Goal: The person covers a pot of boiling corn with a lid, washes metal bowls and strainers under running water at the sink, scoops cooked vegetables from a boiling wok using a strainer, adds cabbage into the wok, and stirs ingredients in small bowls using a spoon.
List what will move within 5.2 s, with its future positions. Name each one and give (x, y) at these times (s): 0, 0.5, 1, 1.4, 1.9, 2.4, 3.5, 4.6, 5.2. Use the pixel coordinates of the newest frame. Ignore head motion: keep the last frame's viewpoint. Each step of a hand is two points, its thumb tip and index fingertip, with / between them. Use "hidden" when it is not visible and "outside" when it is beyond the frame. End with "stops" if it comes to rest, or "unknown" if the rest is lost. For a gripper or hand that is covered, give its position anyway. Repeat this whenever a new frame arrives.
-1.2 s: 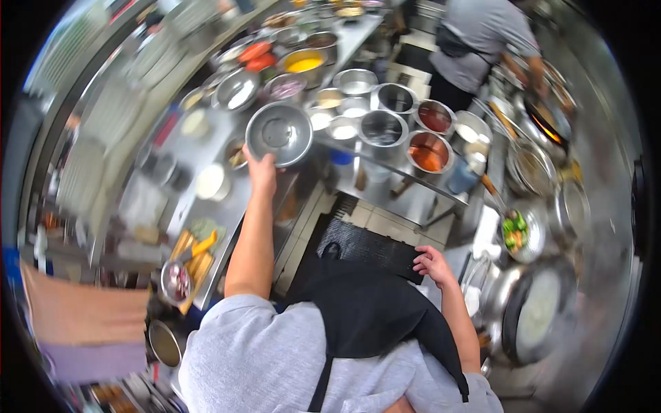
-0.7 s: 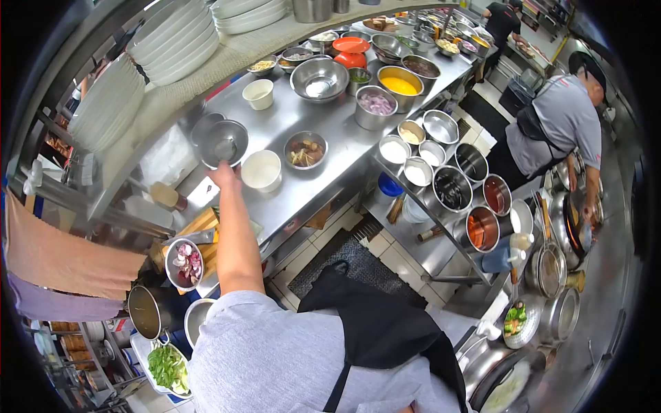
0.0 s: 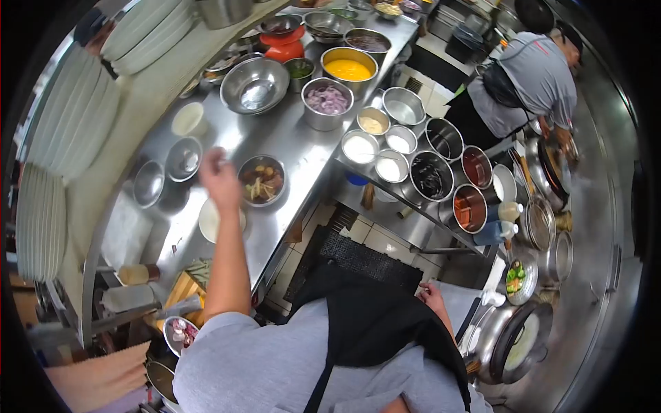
long steel ladle with wooden handle: hidden hidden (438, 394) (438, 394) (438, 394) (455, 404) (511, 370) (508, 370) (507, 375)
left hand: (227, 164)/(222, 153) (405, 279)/(415, 278) (436, 288)/(442, 291) (428, 338)/(432, 341) (454, 361)/(457, 360) (408, 282)/(405, 281) (379, 236)/(380, 236) (412, 252)/(412, 252) (429, 245)/(433, 247)
right hand: (421, 292)/(419, 286) (400, 326)/(399, 322) (387, 373)/(393, 367) (366, 397)/(371, 392) (380, 400)/(374, 396) (426, 401)/(424, 402) (499, 377)/(510, 379) (494, 387)/(500, 383) (481, 399)/(498, 392)

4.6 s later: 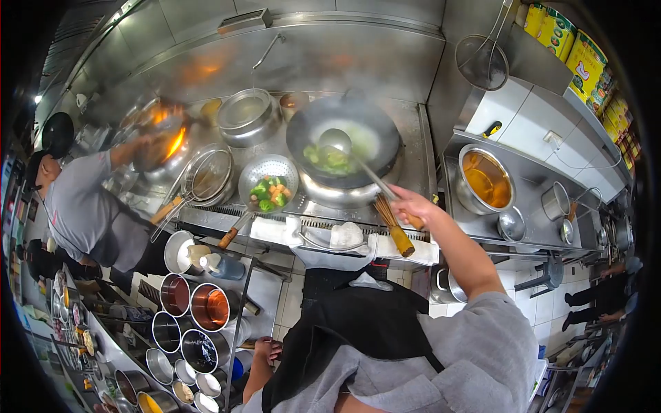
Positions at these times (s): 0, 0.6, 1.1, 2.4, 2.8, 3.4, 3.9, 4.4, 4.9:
long steel ladle with wooden handle: (370, 173) (373, 186) (362, 158) hidden hidden hidden hidden (413, 225) (413, 225)
steel cup of white powder: hidden hidden hidden hidden hidden hidden hidden (216, 354) (313, 231)
small metal spoon: hidden hidden hidden hidden hidden hidden hidden (231, 346) (346, 214)
left hand: (271, 343)/(272, 338) (261, 321)/(263, 313) (259, 331)/(260, 322) (219, 379)/(210, 372) unknown
right hand: (392, 206)/(388, 186) (407, 238)/(397, 206) (380, 204)/(372, 176) (396, 265)/(396, 265) (322, 337)/(316, 337) (296, 369)/(290, 367) outside (239, 342)/(238, 339) (373, 197)/(368, 200)

